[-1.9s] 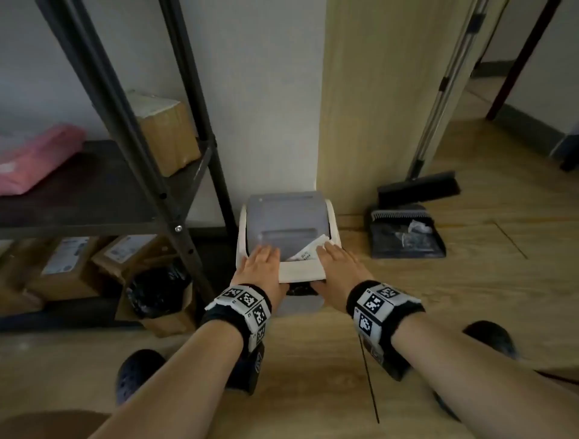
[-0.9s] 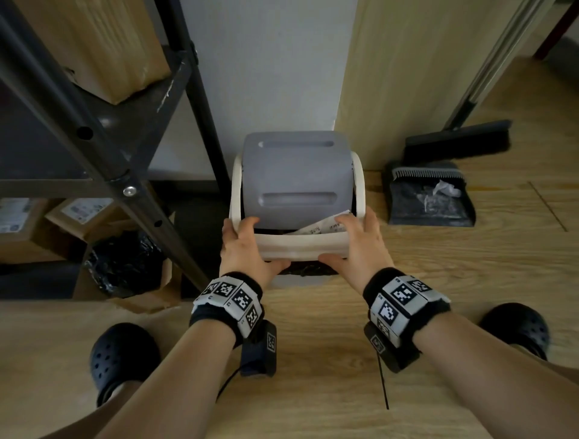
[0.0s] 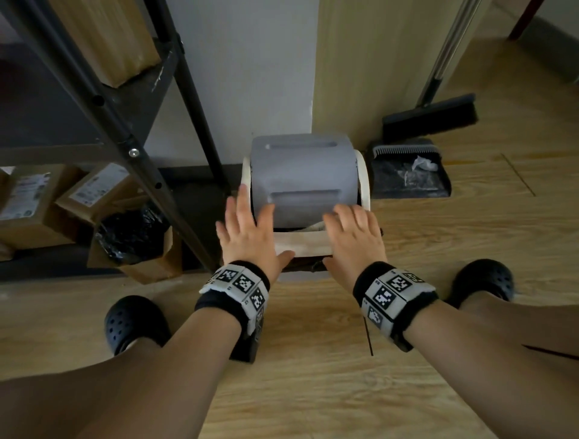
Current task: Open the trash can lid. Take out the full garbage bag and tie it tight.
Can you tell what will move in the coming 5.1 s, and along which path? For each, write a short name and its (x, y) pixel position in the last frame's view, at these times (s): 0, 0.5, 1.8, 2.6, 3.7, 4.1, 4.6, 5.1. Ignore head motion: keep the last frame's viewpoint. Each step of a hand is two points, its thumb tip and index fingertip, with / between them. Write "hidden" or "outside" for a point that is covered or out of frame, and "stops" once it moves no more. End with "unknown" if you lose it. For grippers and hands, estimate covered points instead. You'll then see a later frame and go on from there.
grey and white swing lid: (305, 192) (303, 182) (304, 196) (353, 170) (459, 273) (444, 274) (454, 287) (454, 287)
full black garbage bag: (306, 264) (306, 264) (306, 264) (306, 264) (306, 264) (306, 264) (306, 264) (311, 217)
left hand: (292, 251)/(272, 200) (293, 249)/(277, 198) (277, 211)/(246, 186) (310, 195)/(277, 159) (424, 300)/(401, 268) (409, 302)/(390, 269) (387, 262)/(391, 253) (287, 256)/(287, 239)
right hand: (333, 255)/(327, 219) (317, 260)/(314, 238) (340, 195)/(365, 178) (405, 176)/(418, 145) (504, 299)/(497, 287) (486, 308)/(479, 301) (429, 240)/(441, 218) (331, 259)/(320, 237)

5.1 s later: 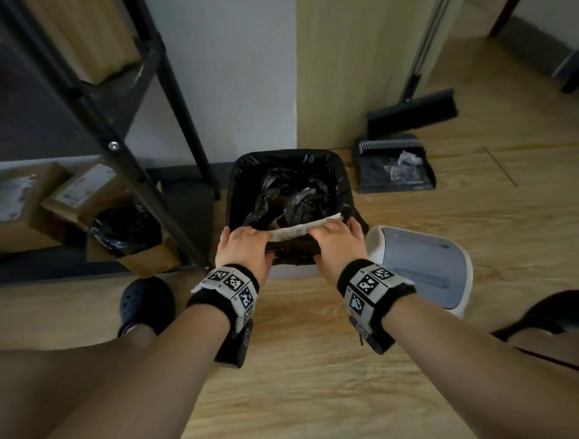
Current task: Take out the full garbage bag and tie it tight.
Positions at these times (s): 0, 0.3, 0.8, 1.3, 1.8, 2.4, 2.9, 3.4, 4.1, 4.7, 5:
full black garbage bag: (291, 204) (291, 208) (291, 243) (291, 238) (301, 256) (293, 259) (291, 255) (303, 261) (327, 242) (313, 247) (317, 251)
grey plastic trash can: (293, 272) (293, 272) (293, 272) (293, 272) (307, 338) hidden hidden (310, 344) (313, 336) stops
left hand: (273, 248)/(273, 231) (269, 246)/(274, 251) (262, 274)/(263, 261) (231, 263)/(235, 272) (265, 302)/(258, 307) (234, 250)/(242, 256) (227, 219)/(232, 221) (272, 195)/(271, 199) (318, 157)/(313, 138) (306, 126)/(328, 100) (322, 148)/(315, 148)
right hand: (316, 249)/(305, 228) (313, 247)/(309, 245) (360, 244)/(374, 232) (360, 272)/(365, 279) (351, 221)/(352, 216) (320, 240)/(317, 191) (300, 282)/(320, 260) (328, 216)/(341, 231) (379, 121)/(375, 118) (314, 140)/(311, 162) (330, 130)/(322, 144)

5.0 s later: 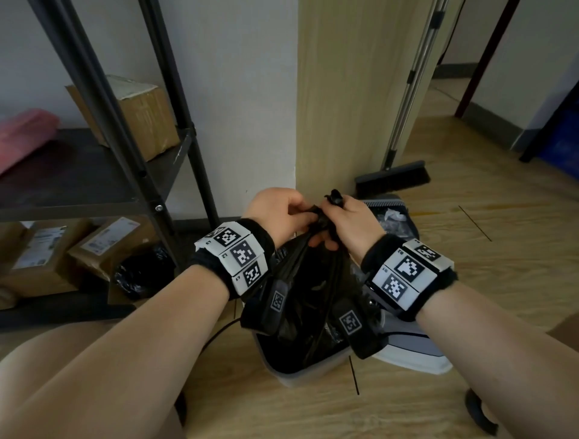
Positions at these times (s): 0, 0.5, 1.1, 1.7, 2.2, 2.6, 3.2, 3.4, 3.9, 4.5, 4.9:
full black garbage bag: (313, 294) (320, 295) (322, 299) (309, 304) (310, 308) (309, 309) (309, 312) (312, 311) (314, 320) (307, 321) (296, 324)
left hand: (315, 212)/(311, 212) (315, 231)/(320, 218) (324, 218)/(330, 223) (252, 250)/(251, 254) (232, 275)/(230, 279) (246, 283)/(234, 247) (284, 288)/(281, 288) (282, 288)/(278, 292) (314, 286)/(315, 266) (301, 256)/(303, 271) (288, 288)/(283, 292)
right hand: (321, 200)/(315, 210) (316, 229)/(315, 223) (320, 225)/(335, 220) (359, 262)/(379, 276) (381, 285)/(393, 299) (353, 281)/(365, 267) (337, 289)/(353, 298) (348, 293)/(362, 305) (317, 272)/(334, 291) (304, 281)/(299, 277) (296, 274)/(288, 278)

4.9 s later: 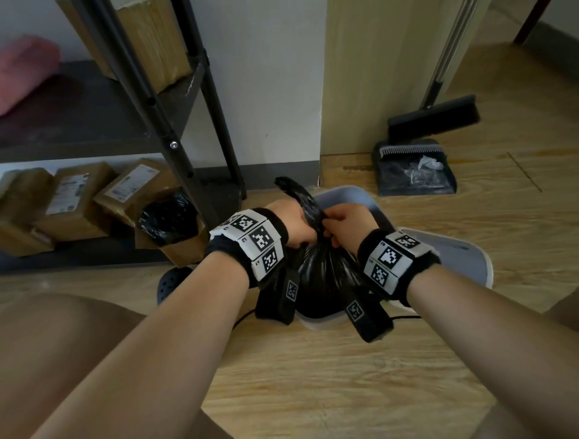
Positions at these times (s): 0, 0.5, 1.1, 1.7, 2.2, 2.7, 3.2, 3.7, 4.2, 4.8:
full black garbage bag: (324, 272) (318, 263) (324, 262) (336, 276) (331, 275) (338, 273) (330, 276) (331, 270) (336, 268) (326, 270)
left hand: (316, 235)/(310, 239) (292, 179)/(298, 165) (292, 169)/(304, 181) (328, 226)/(330, 231) (320, 218)/(326, 220) (328, 229)/(332, 234) (326, 224)/(338, 221) (310, 222)/(311, 225) (303, 231)/(300, 235) (315, 287)/(296, 229)
right hand: (324, 221)/(315, 225) (321, 212)/(324, 227) (329, 227)/(334, 230) (342, 229)/(334, 224) (344, 222)/(339, 217) (334, 233)/(322, 229) (338, 222)/(336, 213) (339, 230)/(345, 238) (361, 240)/(372, 252) (329, 263)/(325, 238)

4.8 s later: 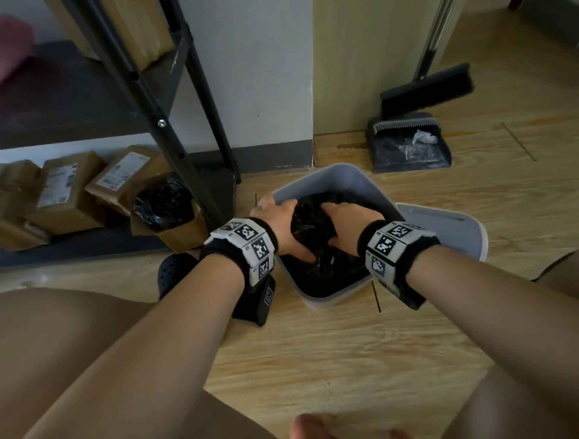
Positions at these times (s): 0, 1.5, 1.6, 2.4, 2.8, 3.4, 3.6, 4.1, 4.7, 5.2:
full black garbage bag: (324, 244) (325, 192) (324, 187) (378, 104) (429, 112) (409, 161) (402, 172) (398, 168) (402, 160) (406, 148)
left hand: (313, 261)/(293, 207) (319, 248)/(285, 174) (320, 242)/(284, 166) (429, 168)/(382, 71) (471, 128)/(453, 54) (443, 148)/(428, 111) (432, 147)/(426, 124) (435, 139)/(417, 117) (427, 126)/(414, 102) (435, 104)/(429, 101)
right hand: (327, 238)/(321, 214) (345, 151)/(341, 150) (346, 143)/(343, 139) outside outside (471, 91)/(469, 94) (445, 108)/(448, 108) (433, 140)/(448, 126) (450, 132)/(469, 113) (466, 112)/(464, 106)

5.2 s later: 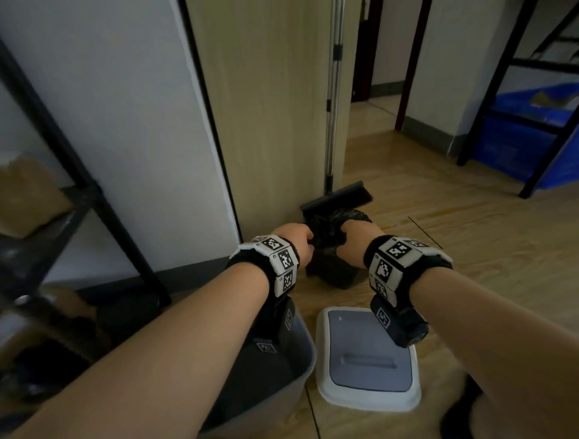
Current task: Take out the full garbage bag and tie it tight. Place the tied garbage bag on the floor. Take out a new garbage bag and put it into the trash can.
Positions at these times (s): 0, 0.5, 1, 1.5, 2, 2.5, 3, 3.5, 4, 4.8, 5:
full black garbage bag: (335, 246) (355, 233) stops
crumpled empty black garbage bag: (50, 364) (50, 364) (50, 364) (50, 364) (46, 346) (0, 353) (88, 374) (194, 315) (230, 278) (226, 285) (228, 288)
left hand: (312, 241)/(311, 234) (180, 307)/(196, 294) (72, 394)/(85, 386) (32, 406)/(53, 383) (56, 362)/(46, 361) outside (55, 411)/(42, 414) (173, 360)/(147, 286) (171, 276)/(173, 262) (171, 263)/(186, 270) (174, 267)/(184, 272)
right hand: (339, 245)/(341, 236) (226, 309)/(236, 284) (140, 369)/(153, 347) (76, 413)/(82, 399) (72, 406)/(73, 371) (35, 403)/(55, 384) (115, 358)/(127, 359) (221, 261)/(229, 282) (290, 266)/(287, 243) (265, 264)/(276, 278) (272, 258)/(281, 284)

